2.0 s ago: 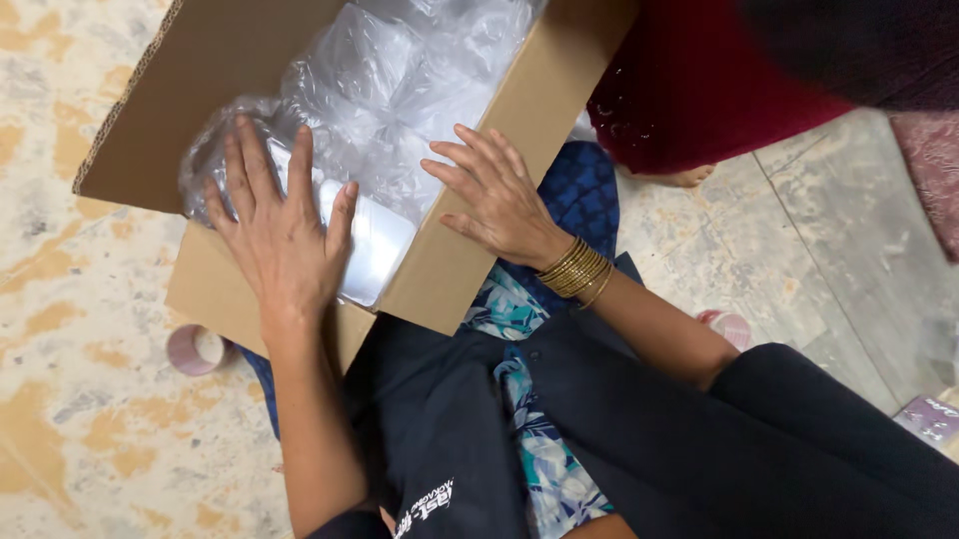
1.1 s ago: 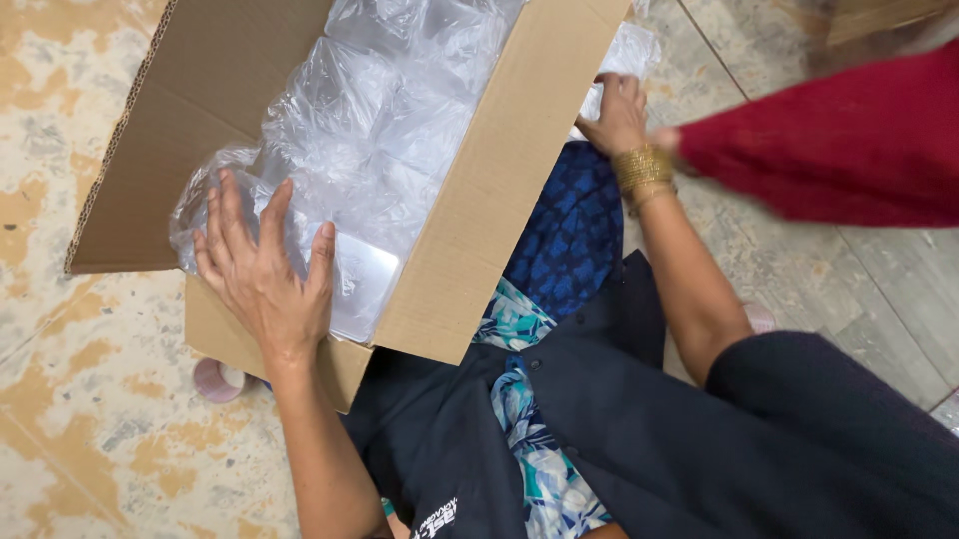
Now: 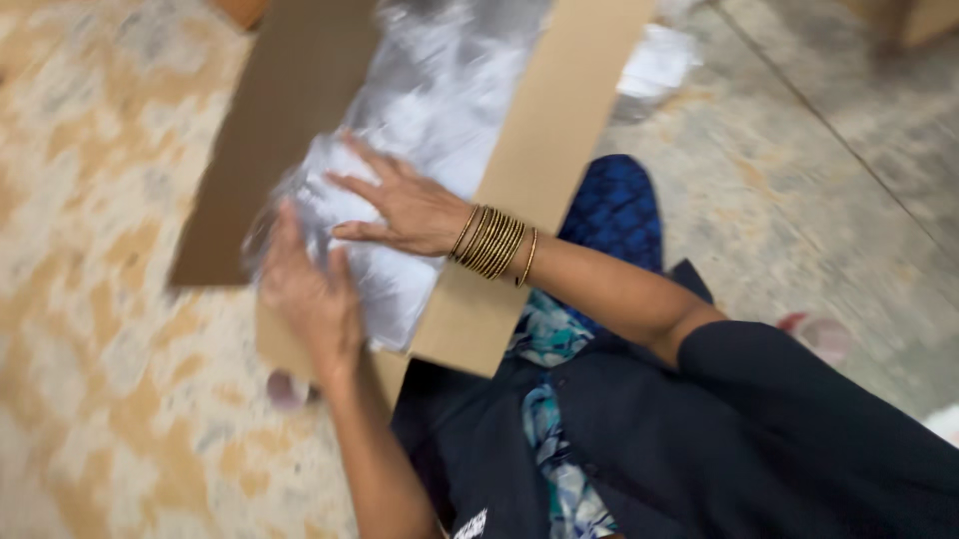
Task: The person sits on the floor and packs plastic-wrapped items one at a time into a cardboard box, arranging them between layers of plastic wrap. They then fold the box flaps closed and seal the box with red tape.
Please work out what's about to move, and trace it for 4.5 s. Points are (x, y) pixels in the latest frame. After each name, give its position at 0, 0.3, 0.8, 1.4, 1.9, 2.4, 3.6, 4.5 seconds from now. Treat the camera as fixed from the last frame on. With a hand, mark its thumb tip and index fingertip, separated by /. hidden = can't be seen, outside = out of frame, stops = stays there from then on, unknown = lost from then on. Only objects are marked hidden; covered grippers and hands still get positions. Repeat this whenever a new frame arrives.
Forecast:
plastic-wrapped clear container pack: (655, 63) (655, 63) (673, 98) (464, 65) (432, 219) (422, 217) stops
plastic-wrapped clear container pack: hidden hidden hidden hidden hidden (735, 4) (491, 81) (491, 81)
left hand: (350, 241)/(293, 205) (346, 253)/(305, 225) (348, 257)/(310, 232) (362, 245)/(324, 219) (422, 197)/(385, 139) (421, 192)/(397, 162) (420, 152)/(398, 85) (414, 110)/(398, 65)
right hand: (351, 228)/(336, 161) outside (578, 71)/(601, 26) (488, 110)/(483, 21) (575, 151)/(574, 99) (686, 56)/outside outside outside

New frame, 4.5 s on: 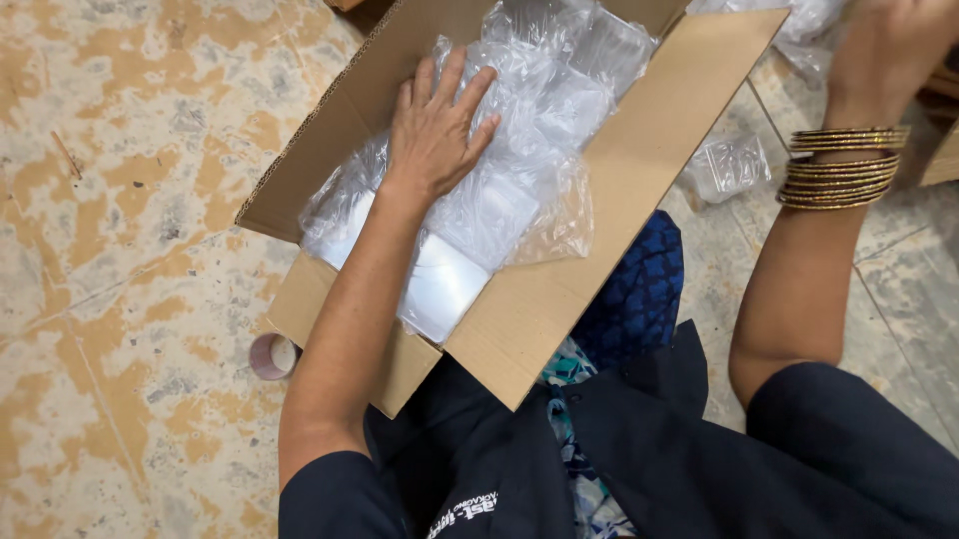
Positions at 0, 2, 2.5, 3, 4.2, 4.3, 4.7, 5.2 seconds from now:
large bag of clear containers: hidden hidden hidden (699, 36) (477, 90) (442, 122) (472, 122) (469, 121)
left hand: (492, 115)/(489, 70) (513, 164)/(473, 44) (507, 156)/(494, 76) (508, 156)/(496, 80) (347, 43)/(430, 14) (362, 32)/(441, 32) (411, 35)/(425, 25) (540, 221)/(449, 136)
right hand: outside (453, 98)/(472, 3) unknown

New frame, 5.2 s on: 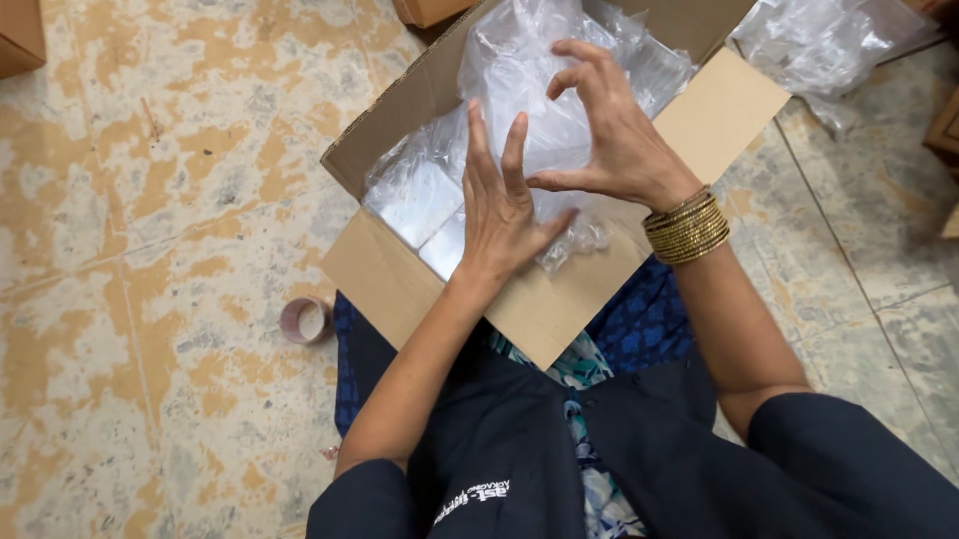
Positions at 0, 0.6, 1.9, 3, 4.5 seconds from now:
small stack of clear containers: hidden (630, 83) (550, 115) (553, 183) (530, 212)
left hand: (580, 212)/(518, 113) (542, 181)/(503, 122) (579, 141)/(521, 59) (524, 175)/(518, 118) (497, 236)/(502, 143)
right hand: (532, 177)/(556, 83) (615, 105)/(664, 26) (558, 197)/(564, 128) (566, 231)/(585, 186) (603, 206)/(587, 156)

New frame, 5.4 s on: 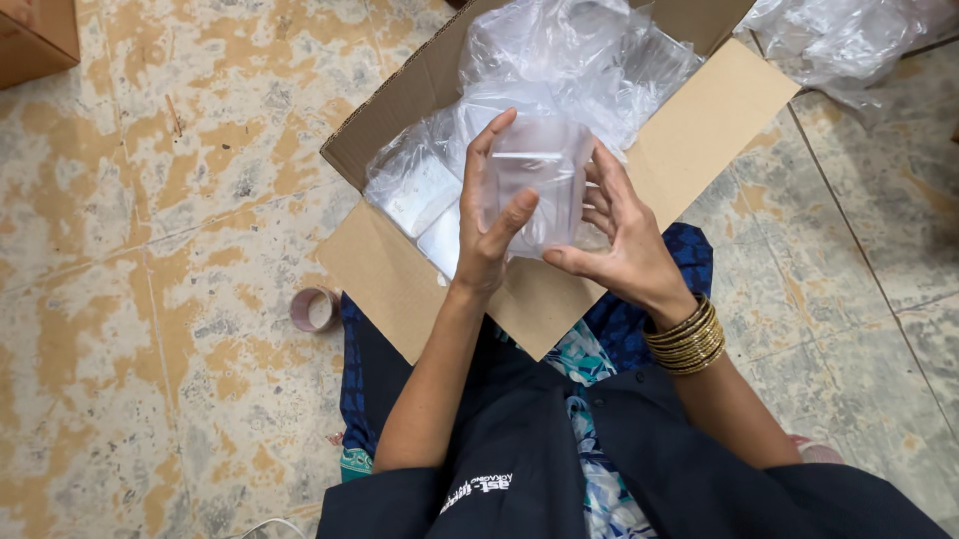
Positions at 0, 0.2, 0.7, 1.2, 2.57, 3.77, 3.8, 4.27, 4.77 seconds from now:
small stack of clear containers: (535, 183) (543, 180) (539, 193) (543, 194) (614, 39) hidden hidden hidden hidden
left hand: (538, 201)/(509, 115) (554, 211)/(523, 122) (527, 210)/(516, 135) (519, 210)/(505, 131) (469, 162)/(446, 141) (469, 158)/(453, 154) (470, 159)/(453, 154) (451, 154)/(444, 154) (443, 163)/(436, 156)
right hand: (554, 253)/(593, 137) (555, 249)/(620, 115) (550, 262)/(587, 134) (556, 264)/(589, 135) (585, 56)/(605, 21) unknown

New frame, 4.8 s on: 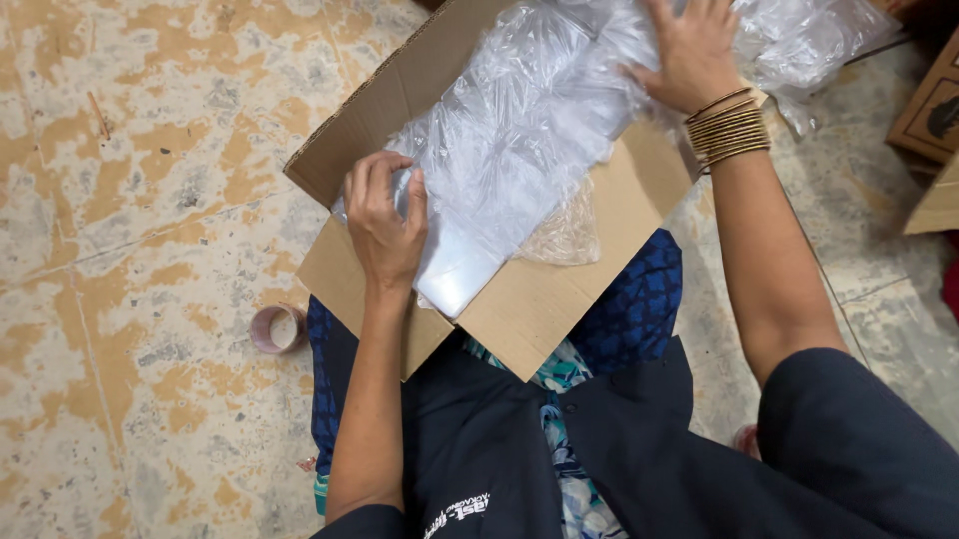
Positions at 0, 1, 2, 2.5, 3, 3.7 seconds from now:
cardboard box: (509, 172) (513, 175) (538, 169) (546, 167) (560, 166) (559, 163)
left hand: (415, 175)/(407, 167) (337, 276)/(322, 270) (427, 97)/(400, 55) (461, 154)/(448, 168) (453, 99)/(429, 126) (543, 94)/(485, 57)
right hand: (626, 62)/outside (618, 75)/(629, 29) unknown

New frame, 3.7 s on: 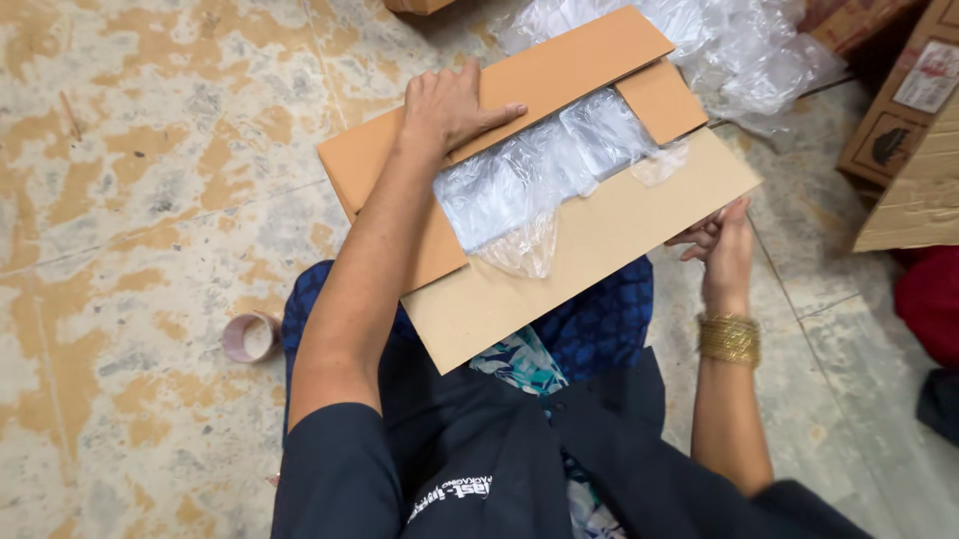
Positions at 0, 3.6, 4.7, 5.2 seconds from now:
cardboard box: (536, 180) (570, 161) hidden (555, 145)
red patterned tape roll: (250, 337) (250, 337) (247, 338) (366, 208)
right hand: (748, 192)/(696, 199) (667, 95)/(669, 84) unknown

